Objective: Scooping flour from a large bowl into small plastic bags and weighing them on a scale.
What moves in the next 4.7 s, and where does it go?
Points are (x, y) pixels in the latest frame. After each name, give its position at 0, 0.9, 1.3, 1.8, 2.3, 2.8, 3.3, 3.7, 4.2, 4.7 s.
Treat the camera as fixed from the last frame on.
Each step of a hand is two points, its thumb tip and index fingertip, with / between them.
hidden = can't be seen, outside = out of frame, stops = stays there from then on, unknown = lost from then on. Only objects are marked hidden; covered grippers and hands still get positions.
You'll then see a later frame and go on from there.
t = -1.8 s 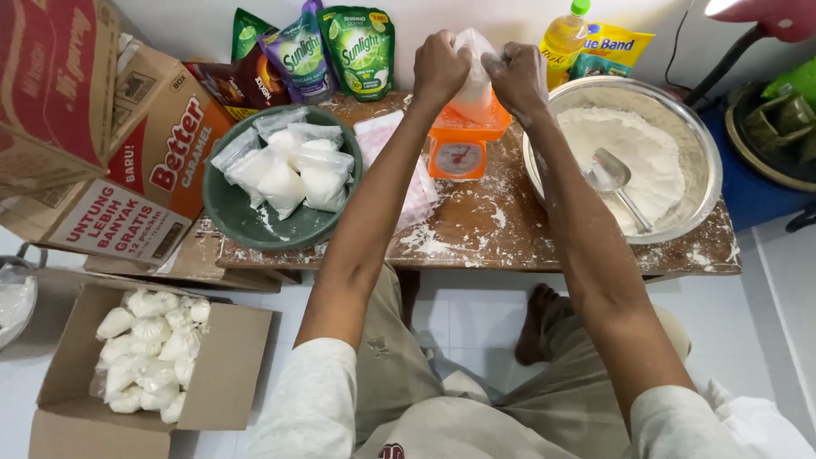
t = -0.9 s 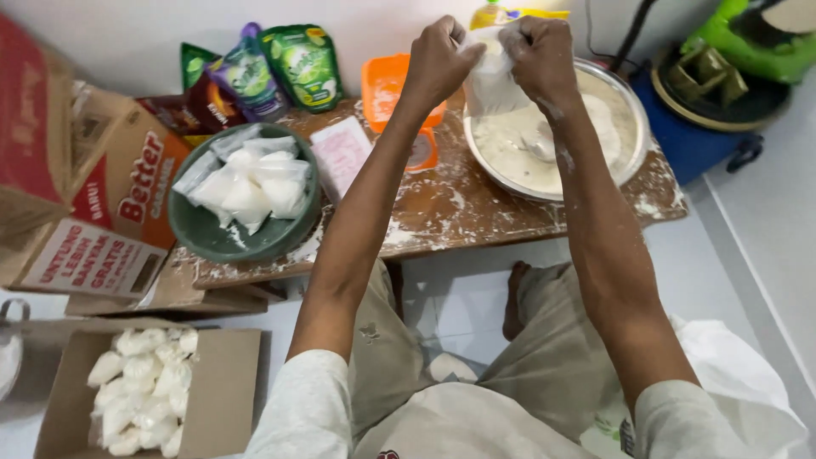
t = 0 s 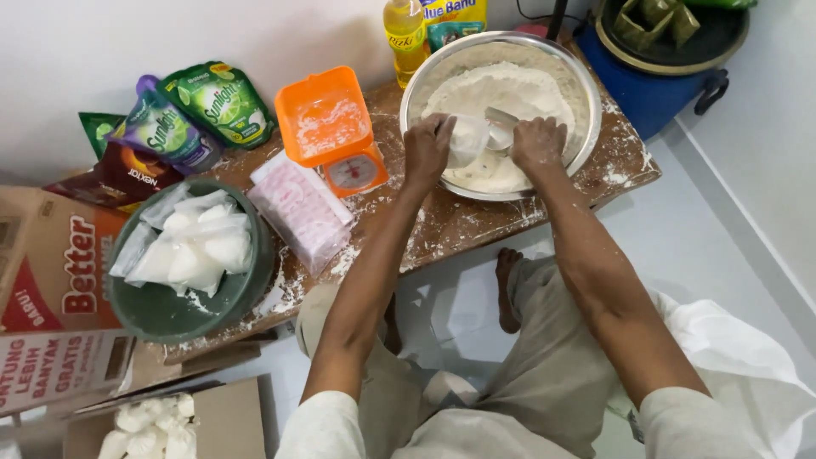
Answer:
clear plastic bag of flour: (465, 140) (473, 142) (479, 148) (472, 159) (469, 143) (474, 143) (478, 144) (480, 144) (476, 147) (470, 135)
metal flour scoop: (501, 130) (518, 106) (532, 115) (504, 152) (489, 131) (524, 116) (508, 125) (502, 130) (484, 128) (484, 128)
left hand: (453, 118)/(454, 121) (461, 123)/(464, 128) (465, 131)/(468, 137) (461, 131)/(466, 134) (457, 132)/(461, 139) (452, 133)/(456, 141) (459, 133)/(460, 138) (460, 132)/(461, 135) (457, 134)/(460, 127) (446, 116)/(453, 104)
right hand: (521, 140)/(527, 141) (541, 128)/(548, 120) (558, 142)/(568, 139) (536, 168)/(544, 161) (512, 118)/(515, 120) (567, 121)/(575, 132) (543, 133)/(543, 134) (533, 138)/(536, 136) (498, 132)/(498, 128) (486, 120)/(487, 124)

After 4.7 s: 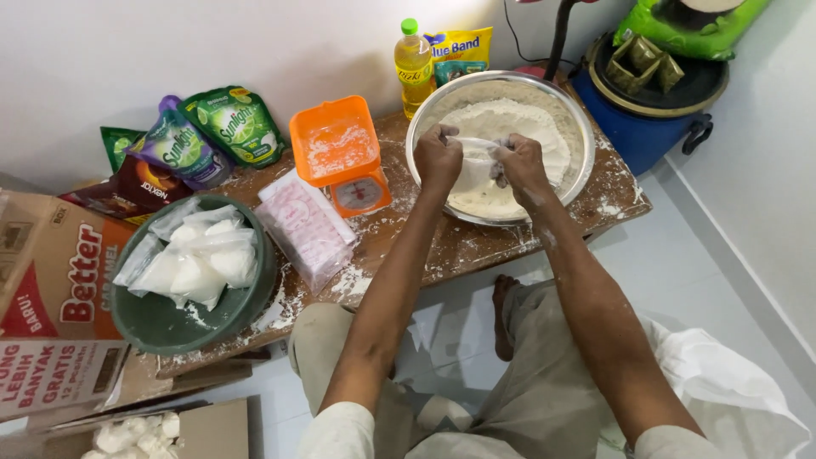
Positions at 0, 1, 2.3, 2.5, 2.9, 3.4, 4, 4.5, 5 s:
clear plastic bag of flour: (476, 163) (483, 146) (317, 107) (316, 114) stops
left hand: (453, 145)/(459, 134) (460, 122)/(459, 128) (252, 100)/(261, 108) (258, 108)/(265, 114) (268, 107)/(265, 107) (270, 106)/(263, 106) (249, 87)/(251, 98) (224, 104)/(242, 104) (209, 175)/(239, 168)
right hand: (491, 150)/(492, 153) (495, 133)/(502, 137) (306, 87)/(311, 95) (307, 97)/(316, 109) (296, 98)/(316, 109) (299, 81)/(325, 115) (304, 78)/(323, 106) (328, 79)/(337, 93) (387, 111)/(403, 137)

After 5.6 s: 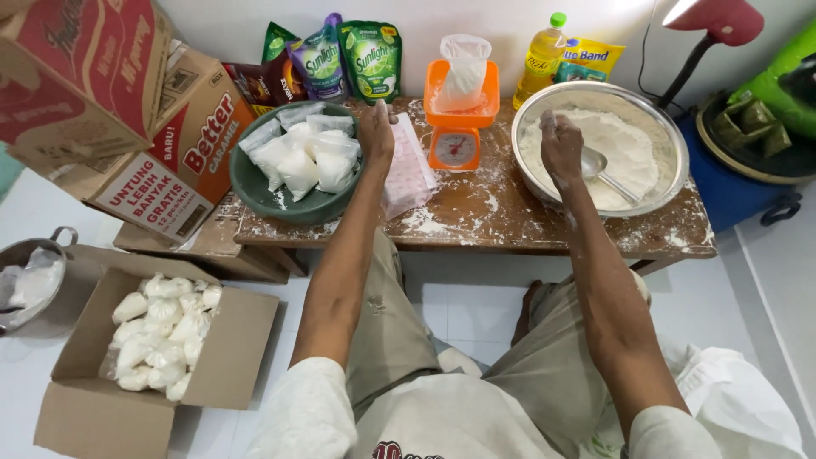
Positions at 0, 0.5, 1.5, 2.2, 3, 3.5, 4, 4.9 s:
clear plastic bag of flour: (463, 71) (463, 71) (463, 71) (468, 84) (474, 81) (480, 138) (470, 191) (467, 202)
left hand: (379, 103)/(392, 108) (377, 114)/(391, 117) (380, 107)/(393, 112) (458, 57)/(450, 61) (462, 43)/(461, 47) (465, 104)/(468, 100) (459, 169)/(465, 154) (457, 188)/(455, 187)
right hand: (548, 111)/(542, 127) (556, 119)/(549, 134) (547, 117)/(543, 134) (483, 52)/(498, 66) (504, 52)/(502, 54) (517, 112)/(512, 112) (492, 176)/(493, 176) (482, 190)/(492, 188)

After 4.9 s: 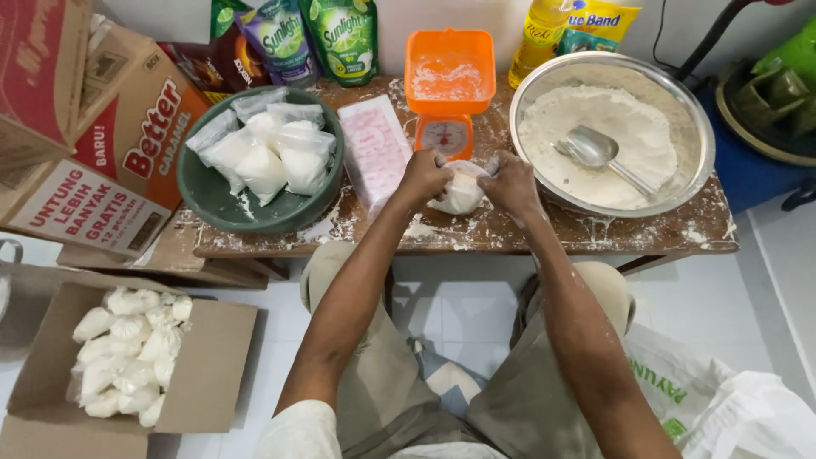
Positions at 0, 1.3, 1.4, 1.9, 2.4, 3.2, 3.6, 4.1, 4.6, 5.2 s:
left hand: (449, 176)/(448, 175) (461, 161)/(453, 161) (464, 163)/(455, 163) (461, 167)/(456, 162) (476, 162)/(473, 156) (469, 181)/(460, 163) (461, 170)/(460, 166) (456, 166)/(456, 162) (462, 160)/(461, 152) (458, 141)/(460, 128)
right hand: (478, 177)/(489, 174) (484, 170)/(491, 170) (490, 168)/(495, 163) (494, 167)/(499, 162) (483, 161)/(490, 158) (487, 161)/(501, 167) (497, 160)/(499, 157) (490, 160)/(498, 153) (493, 149)/(496, 145) (501, 149)/(509, 133)

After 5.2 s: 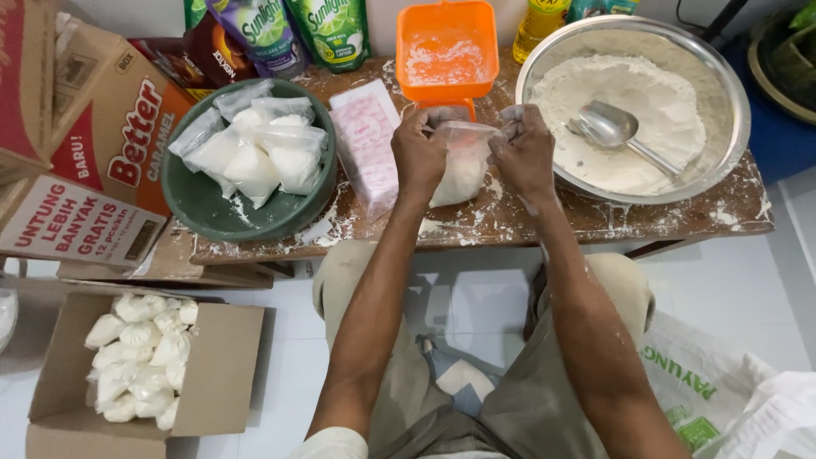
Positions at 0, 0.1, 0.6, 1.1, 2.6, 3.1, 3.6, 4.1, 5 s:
left hand: (448, 128)/(449, 114) (438, 124)/(443, 106) (443, 132)/(445, 122) (444, 136)/(452, 125) (431, 138)/(426, 133) (428, 134)/(423, 136) (431, 131)/(428, 134) (432, 128)/(435, 94) (456, 159)/(441, 158)
right hand: (497, 134)/(504, 115) (500, 132)/(502, 112) (494, 135)/(493, 124) (513, 125)/(510, 95) (497, 131)/(502, 134) (486, 129)/(493, 131) (491, 126)/(497, 118) (471, 179)/(473, 155) (472, 147)/(482, 169)

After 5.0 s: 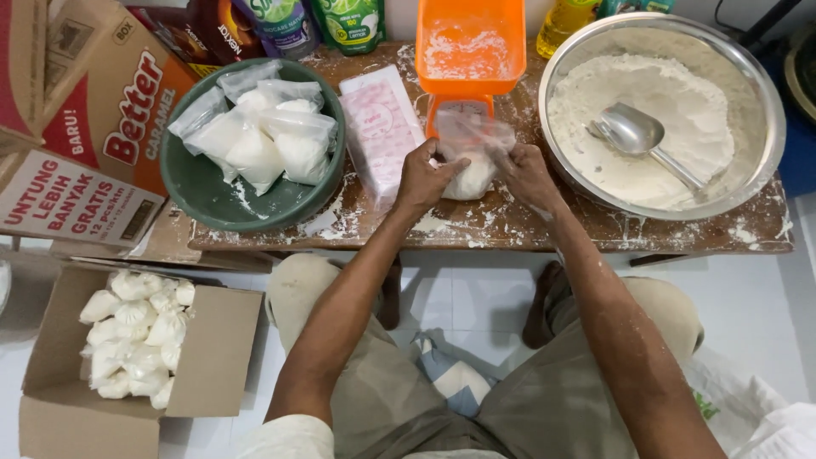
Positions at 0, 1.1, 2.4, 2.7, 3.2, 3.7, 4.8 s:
left hand: (470, 162)/(453, 159) (469, 164)/(455, 149) (447, 125)/(444, 113) (449, 136)/(456, 127) (453, 136)/(449, 133) (447, 134)/(454, 126) (457, 141)/(462, 137)
right hand: (488, 150)/(496, 176) (485, 146)/(490, 175) (510, 127)/(528, 106) (508, 129)/(502, 125) (512, 132)/(510, 128) (517, 129)/(513, 129) (506, 142)/(503, 137)

